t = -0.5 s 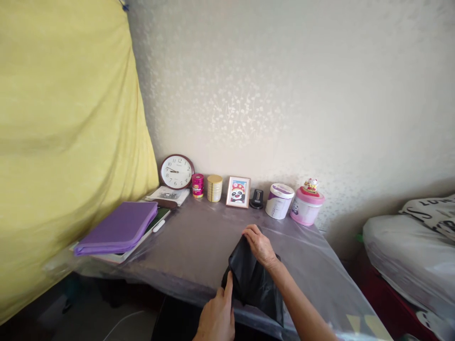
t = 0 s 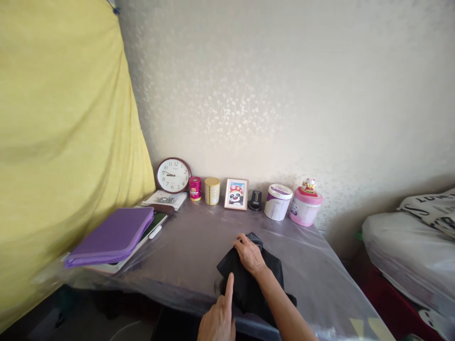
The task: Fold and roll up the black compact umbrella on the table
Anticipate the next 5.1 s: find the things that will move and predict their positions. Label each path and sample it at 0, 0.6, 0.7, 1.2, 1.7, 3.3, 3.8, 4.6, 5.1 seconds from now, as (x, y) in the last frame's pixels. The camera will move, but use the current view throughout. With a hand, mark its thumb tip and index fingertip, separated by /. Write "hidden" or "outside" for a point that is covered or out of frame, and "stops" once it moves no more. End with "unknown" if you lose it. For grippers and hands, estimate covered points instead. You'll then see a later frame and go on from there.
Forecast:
left hand: (226, 320)/(232, 280) (225, 323)/(236, 280) (224, 325)/(236, 281) (223, 325)/(237, 282) (223, 323)/(236, 283) (230, 319)/(228, 279) (234, 314)/(228, 278) (237, 317)/(230, 280) (238, 313)/(230, 281)
right hand: (238, 245)/(234, 247) (259, 234)/(256, 231) (259, 232)/(257, 232) (255, 230)/(256, 235) (250, 231)/(249, 237) (240, 248)/(236, 249) (284, 266)/(281, 273) unknown

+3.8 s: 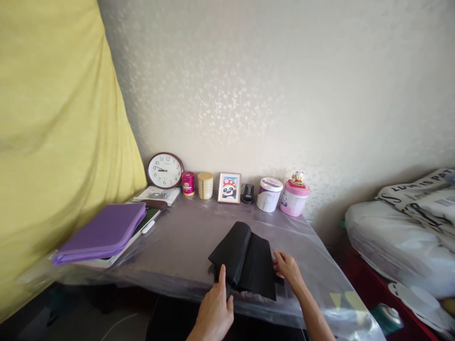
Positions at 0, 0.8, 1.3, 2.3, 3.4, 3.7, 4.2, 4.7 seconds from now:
left hand: (228, 296)/(222, 265) (230, 299)/(224, 267) (231, 295)/(223, 268) (228, 293)/(231, 261) (230, 289)/(228, 259) (230, 289)/(228, 259) (229, 292)/(229, 261) (230, 291)/(226, 262)

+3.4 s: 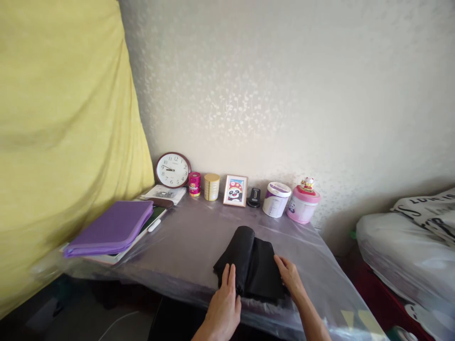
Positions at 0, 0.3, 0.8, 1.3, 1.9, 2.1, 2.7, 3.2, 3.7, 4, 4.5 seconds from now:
right hand: (275, 256)/(271, 260) (269, 250)/(265, 257) (247, 235)/(246, 234) (235, 238)/(236, 235) (234, 248)/(228, 247) (237, 258)/(230, 255) (244, 227)/(240, 226) (272, 249)/(269, 253) (268, 246)/(265, 256) (264, 243)/(261, 251) (266, 240)/(262, 245)

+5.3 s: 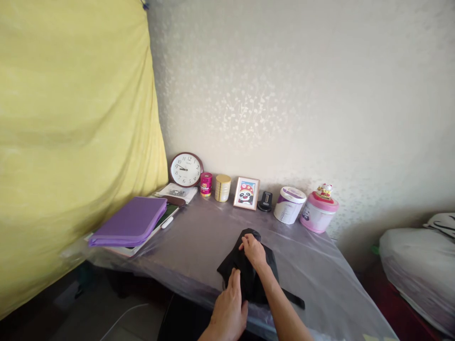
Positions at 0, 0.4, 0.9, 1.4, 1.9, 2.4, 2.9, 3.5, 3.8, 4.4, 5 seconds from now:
left hand: (241, 303)/(239, 270) (240, 302)/(247, 270) (238, 303)/(237, 272) (239, 302)/(237, 271) (241, 300)/(236, 271) (242, 293)/(234, 269) (238, 277)/(226, 262) (236, 281)/(226, 265) (241, 290)/(232, 267) (243, 300)/(234, 270) (245, 306)/(240, 268)
right hand: (244, 238)/(242, 238) (244, 242)/(241, 239) (246, 253)/(240, 249) (260, 230)/(258, 229) (283, 263)/(278, 265) (277, 258)/(275, 267) (276, 255)/(273, 265) (274, 253)/(273, 266) (277, 251)/(272, 260) (251, 236)/(251, 237) (243, 242)/(241, 244)

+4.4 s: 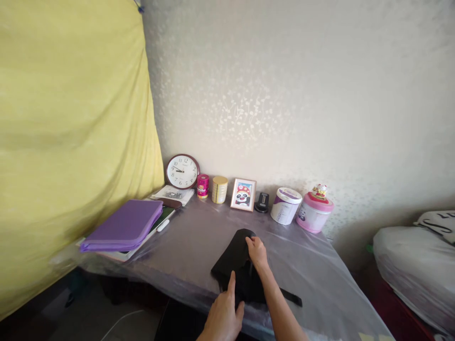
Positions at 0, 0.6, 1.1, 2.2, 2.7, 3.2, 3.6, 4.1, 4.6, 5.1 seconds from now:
black compact umbrella: (240, 267) (239, 268) (240, 265) (271, 260) (252, 264) (249, 272) stops
left hand: (240, 303)/(231, 273) (242, 309)/(237, 270) (239, 310)/(232, 272) (254, 298)/(246, 261) (238, 288)/(235, 292) (243, 304)/(236, 281) (244, 309)/(233, 278) unknown
right hand: (248, 238)/(247, 239) (240, 244)/(238, 246) (238, 260)/(230, 259) unknown

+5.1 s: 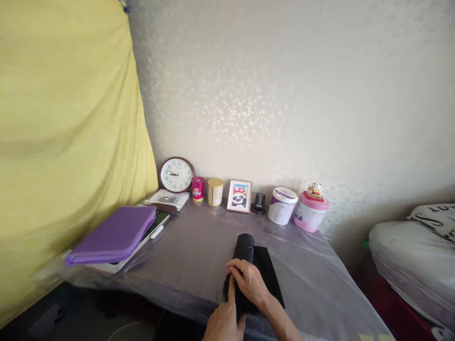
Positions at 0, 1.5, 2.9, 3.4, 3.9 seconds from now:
right hand: (233, 267)/(227, 269) (263, 264)/(261, 265) (234, 263)/(230, 268) (237, 268)/(230, 267) unknown

